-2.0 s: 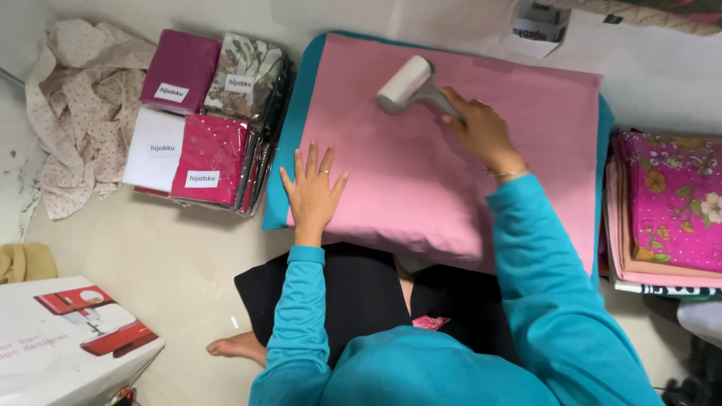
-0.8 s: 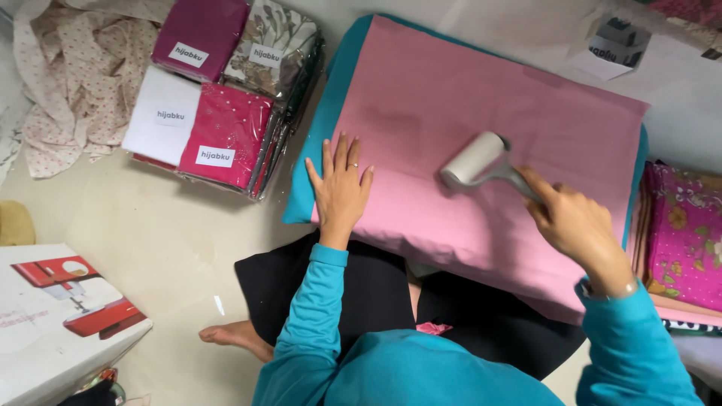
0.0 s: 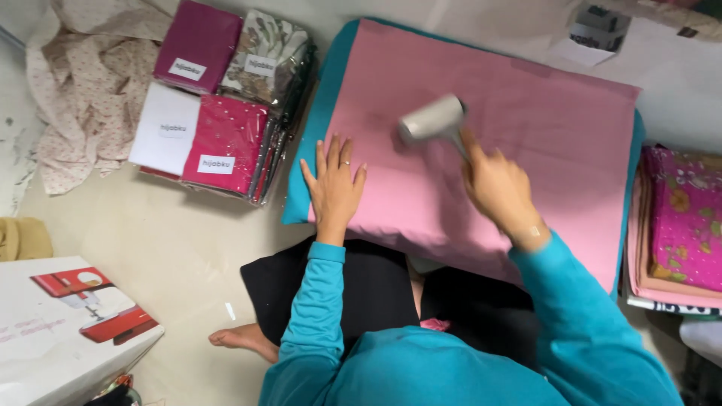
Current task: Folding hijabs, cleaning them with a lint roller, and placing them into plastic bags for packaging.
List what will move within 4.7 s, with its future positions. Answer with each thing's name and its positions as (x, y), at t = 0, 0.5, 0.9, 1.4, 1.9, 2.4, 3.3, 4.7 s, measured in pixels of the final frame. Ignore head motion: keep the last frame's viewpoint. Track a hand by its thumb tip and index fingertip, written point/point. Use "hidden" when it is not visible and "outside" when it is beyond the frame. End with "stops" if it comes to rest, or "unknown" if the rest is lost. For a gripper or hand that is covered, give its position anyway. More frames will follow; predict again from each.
white lint roller with gray handle: (442, 127) (493, 78) (522, 179) (576, 128) (617, 118) (583, 212) (560, 227) (600, 131)
plain pink hijab: (479, 152) (479, 152) (479, 152) (479, 152) (479, 152) (479, 152) (470, 174) (461, 168)
left hand: (365, 168)/(351, 142) (368, 169)/(350, 141) (368, 168)/(349, 140) (367, 166)/(350, 139) (367, 168)/(348, 139) (342, 186)/(325, 162) (309, 225)/(312, 229) (425, 191)/(416, 160)
right hand: (464, 166)/(464, 135) (502, 113)/(514, 83) (534, 218)/(548, 188) (577, 165)/(598, 141) (622, 156)/(649, 131) (626, 251)/(614, 215) (607, 271)/(587, 234) (604, 166)/(625, 142)

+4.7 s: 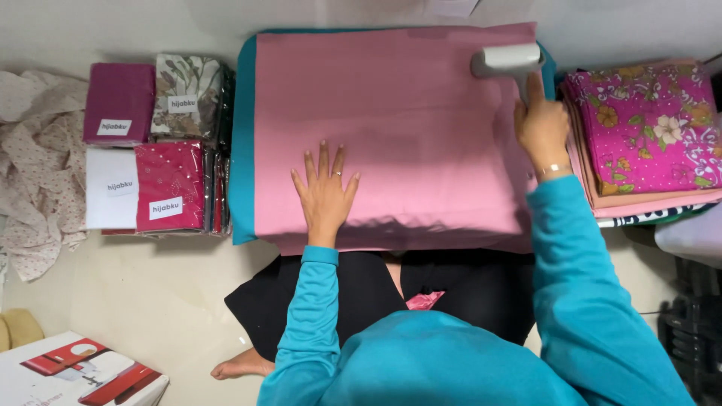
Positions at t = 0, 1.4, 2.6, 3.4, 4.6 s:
white lint roller with gray handle: (516, 71) (716, 51) (701, 33) hidden hidden
plain pink hijab: (395, 140) (395, 140) (405, 156) (444, 54) (409, 129)
left hand: (358, 176)/(342, 149) (277, 246)/(243, 242) (295, 269)/(293, 248) (219, 103)/(217, 75) (271, 167)/(266, 167)
right hand: (519, 104)/(532, 75) (684, 124)/outside (525, 239)/(533, 233) (709, 80)/(695, 42) outside

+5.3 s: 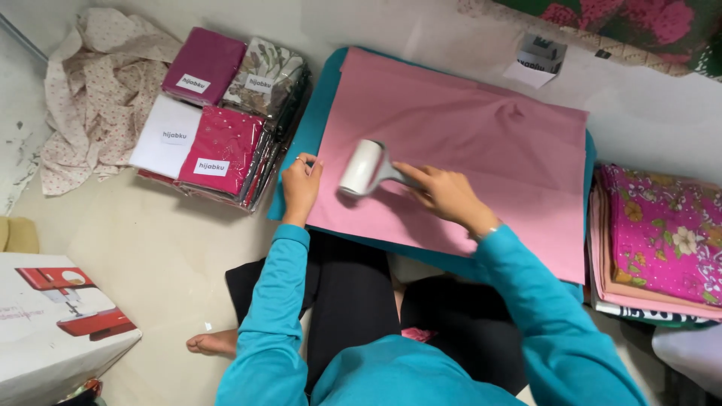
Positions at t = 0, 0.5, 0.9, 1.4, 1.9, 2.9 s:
white lint roller with gray handle: (381, 170) (502, 220) (456, 191) (507, 220) (590, 242) (473, 226)
left hand: (319, 163)/(315, 162) (317, 161)/(313, 163) (317, 160)/(313, 161) (315, 162)/(311, 162) (316, 160)/(312, 162) (309, 200)/(297, 189)
right hand: (412, 190)/(398, 166) (528, 240)/(516, 213) (483, 212)/(476, 189) (539, 250)/(536, 222) (610, 276)/(616, 248) (505, 249)/(492, 219)

